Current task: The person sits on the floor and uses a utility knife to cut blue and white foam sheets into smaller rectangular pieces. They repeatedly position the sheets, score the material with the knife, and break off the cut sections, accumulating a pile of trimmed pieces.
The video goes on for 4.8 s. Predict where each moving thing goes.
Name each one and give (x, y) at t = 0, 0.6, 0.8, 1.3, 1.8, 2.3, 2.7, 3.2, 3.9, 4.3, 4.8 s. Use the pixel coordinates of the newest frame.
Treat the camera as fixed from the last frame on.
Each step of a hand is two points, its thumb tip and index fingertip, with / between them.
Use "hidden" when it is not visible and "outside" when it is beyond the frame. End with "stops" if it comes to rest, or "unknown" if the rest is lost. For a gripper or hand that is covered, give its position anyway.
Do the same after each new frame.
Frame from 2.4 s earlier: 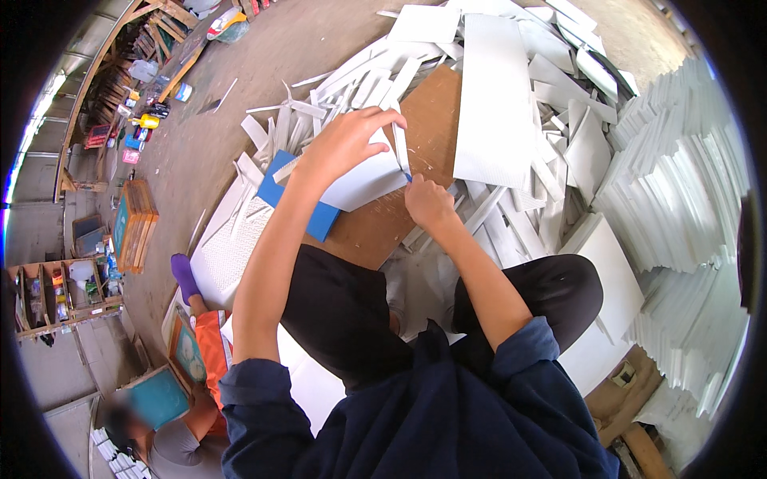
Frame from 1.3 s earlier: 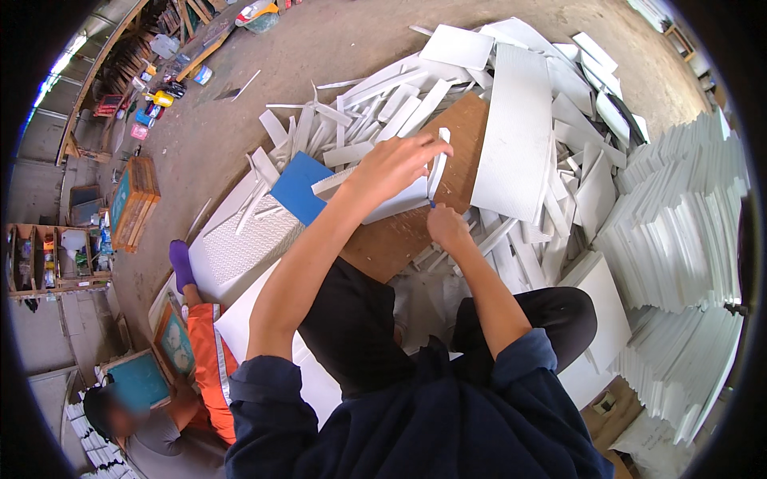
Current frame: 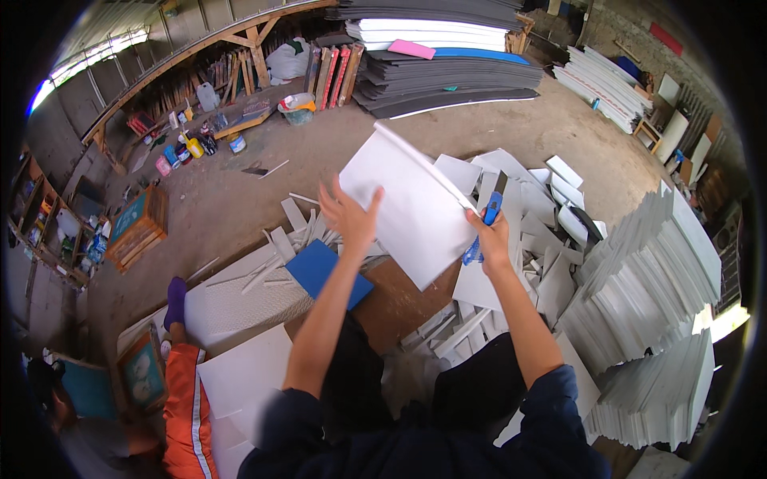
rectangular white foam piece: (407, 210) (393, 196) (386, 197) (421, 196) (424, 191) (419, 187) (420, 192) (429, 195) (424, 197) stops
blue utility knife: (489, 216) (479, 221) (475, 217) (471, 219) (469, 216) (453, 210) (453, 211) (472, 203) (454, 214) (456, 205) (457, 207)
narrow white foam strip: (425, 166) (481, 188) (454, 176) hidden hidden hidden hidden hidden hidden hidden hidden
left hand: (381, 191)/(333, 179) (382, 214)/(392, 220) (368, 211)/(373, 218) (398, 209)/(386, 210) (431, 243)/(443, 206) (410, 231)/(417, 197) (410, 232)/(420, 204) (419, 235)/(429, 210) (415, 234)/(424, 211) (421, 240)/(432, 218) (413, 235)/(426, 213)
right hand: (466, 211)/(481, 216) (478, 196)/(476, 206) (465, 213)/(467, 219) (463, 208)/(459, 212) (455, 209)/(469, 202) (455, 217)/(463, 223) (454, 220)/(467, 226) (476, 206)/(479, 222) (455, 220)/(468, 230) (456, 213)/(470, 223) (458, 216)/(469, 221)

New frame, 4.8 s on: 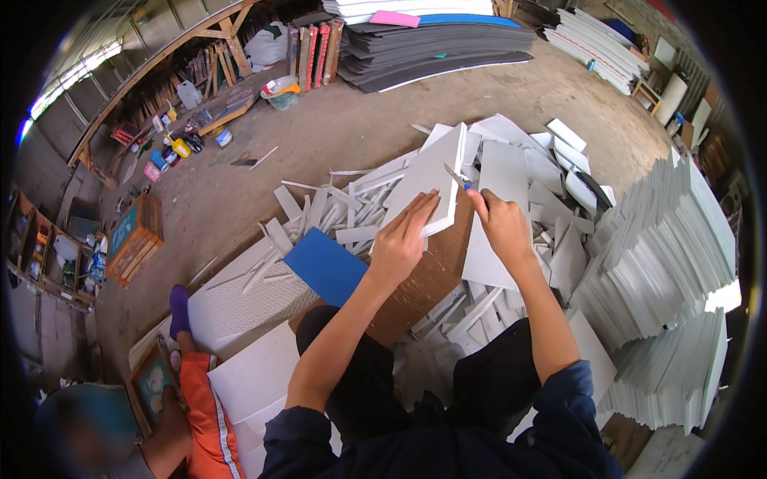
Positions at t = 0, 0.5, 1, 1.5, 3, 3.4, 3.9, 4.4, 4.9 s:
rectangular white foam piece: (429, 182) (436, 189) (448, 188) (404, 197) (432, 241) (431, 245) (427, 235) (417, 260) (420, 289)
blue utility knife: (467, 187) (497, 189) (499, 206) (476, 194) (486, 187) (472, 192) (449, 216) (444, 237) (449, 233)
left hand: (420, 223)/(434, 197) (437, 227)/(449, 208) (454, 260)/(463, 227) (378, 189)/(390, 204) (424, 222)/(438, 236) (427, 223)/(434, 236) (405, 194)/(383, 177) (367, 171)/(379, 172) (381, 178)/(409, 198)
right hand: (469, 197)/(481, 201) (498, 178)/(491, 205) (477, 200)/(492, 201) (471, 204)/(473, 202) (478, 191)/(496, 195) (464, 198)/(481, 194) (440, 230)/(454, 219) (438, 247)/(454, 240) (439, 244)/(462, 238)

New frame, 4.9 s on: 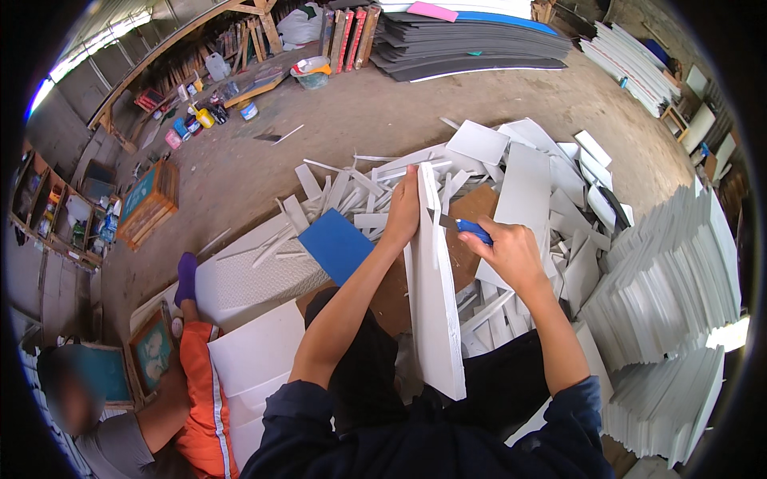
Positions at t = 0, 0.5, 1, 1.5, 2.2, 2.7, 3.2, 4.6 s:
rectangular white foam piece: (435, 281) (444, 281) (450, 291) (450, 301) (442, 301) (445, 307) (452, 306) (424, 254)
blue utility knife: (471, 229) (475, 229) (469, 223) (474, 221) (482, 215) (494, 195) (499, 200) (480, 266)
thin white foam sliver: hidden hidden (413, 194) (428, 175) (444, 168) (435, 212) (441, 219) hidden
left hand: (409, 165)/(434, 188) (411, 166)/(432, 184) (420, 175)/(441, 195) (436, 190)/(453, 199) (433, 184)/(451, 206) (456, 205)/(461, 215) (460, 206)/(462, 210) (457, 246)/(458, 232)
right hand: (460, 239)/(483, 235) (466, 238)/(487, 237) (461, 233)/(482, 228) (470, 231)/(489, 226) (475, 224)/(494, 217) (493, 202)/(504, 209) (477, 207)/(476, 205) (477, 283)/(486, 287)

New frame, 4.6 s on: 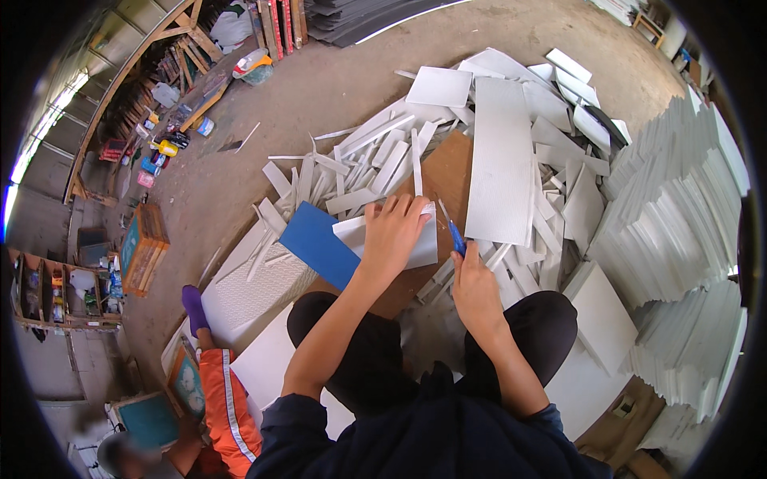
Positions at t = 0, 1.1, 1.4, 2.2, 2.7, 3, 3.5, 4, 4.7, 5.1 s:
rectangular white foam piece: (389, 237) (392, 244) (394, 240) (391, 239) (388, 239) (369, 208) (313, 186) (414, 161) (598, 326) (595, 322)
blue utility knife: (455, 236) (457, 235) (458, 238) (468, 225) (431, 180) (424, 148) (439, 202) (449, 217) stops
left hand: (425, 218)/(422, 203) (428, 232)/(427, 219) (427, 232)/(428, 219) (425, 226)/(419, 212) (407, 212)/(392, 198) (329, 181)/(316, 180) (269, 194)/(267, 195) (303, 167)/(318, 166) (590, 290)/(593, 263) (572, 306)/(578, 273)
right hand: (455, 256)/(467, 258) (447, 259)/(459, 259) (449, 264)/(461, 264) (454, 246)/(467, 250) (415, 192)/(431, 182) (434, 162)/(441, 159) (439, 207)/(451, 195) (520, 122)/(523, 128) (605, 384)/(604, 382) (614, 367)/(622, 365)

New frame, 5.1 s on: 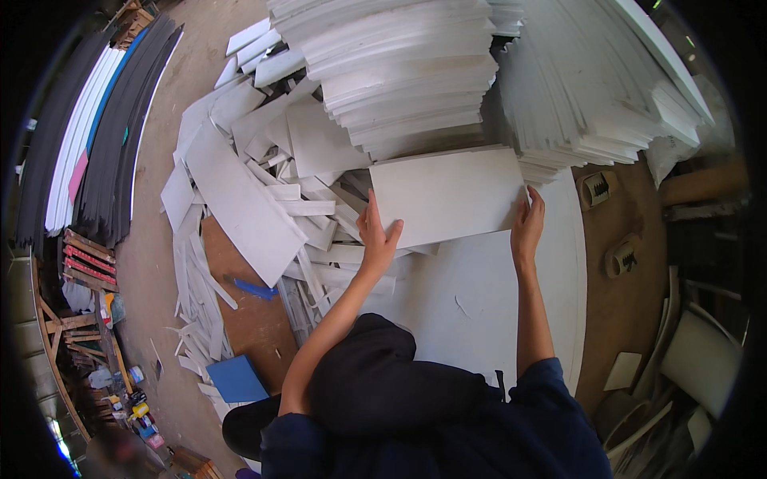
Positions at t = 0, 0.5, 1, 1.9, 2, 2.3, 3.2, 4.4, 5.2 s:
rectangular white foam piece: (448, 199) (430, 195) stops
blue utility knife: (252, 287) (252, 287) (252, 287) (252, 287) (244, 290) (252, 271) (264, 238) (249, 296) (299, 257)
long white foam sheet: (243, 201) (243, 201) (243, 201) (169, 288) (170, 295) (188, 360) (235, 295) stops
blue foam rectangle: (236, 380) (236, 380) (236, 380) (236, 380) (236, 380) (236, 380) (236, 380) (195, 363) (248, 338)
left hand: (402, 223)/(371, 194) (359, 246)/(333, 215) (269, 321)/(253, 305) (212, 339)/(206, 338) (213, 346)/(209, 345) (238, 422)/(241, 422) (251, 368)/(252, 357) (229, 399)/(223, 396) (288, 373)/(274, 371)
right hand: (524, 201)/(532, 188) (511, 207)/(517, 192) (327, 237)/(334, 225) (272, 281)/(266, 271) (271, 285)/(264, 274) (277, 273)/(264, 258) (280, 234)/(280, 224) (214, 280)/(218, 264) (290, 259)/(286, 240)

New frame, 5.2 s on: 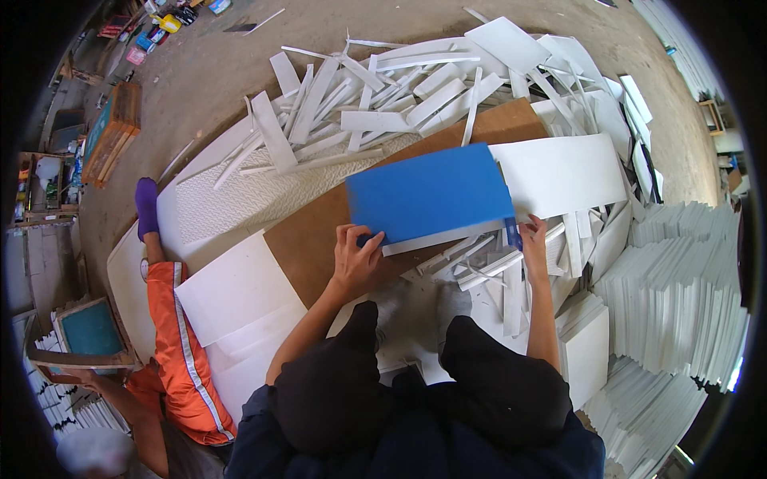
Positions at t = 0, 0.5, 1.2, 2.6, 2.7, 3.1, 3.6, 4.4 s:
blue utility knife: (513, 230) (560, 200) (572, 207) (567, 217) (545, 200) (507, 170) (506, 155) (505, 162)
long white foam sheet: (509, 188) (509, 188) (509, 188) (509, 188) (509, 188) (458, 185) (459, 181) (463, 187)
blue foam rectangle: (430, 195) (440, 211) (443, 213) (407, 206) (401, 206) (405, 199) stops
left hand: (379, 247)/(386, 235) (400, 265)/(400, 246) (418, 259)/(415, 216) (379, 249)/(356, 206) (378, 244)/(338, 204) (356, 224)/(328, 195) (350, 227)/(336, 191) (353, 233)/(336, 200)
right hand: (519, 228)/(530, 215) (549, 218)/(548, 223) (546, 208)/(556, 216) (531, 221)/(540, 220) (520, 212)/(525, 212) (487, 189)/(494, 186) (481, 180)/(494, 173) (479, 186)/(492, 178)

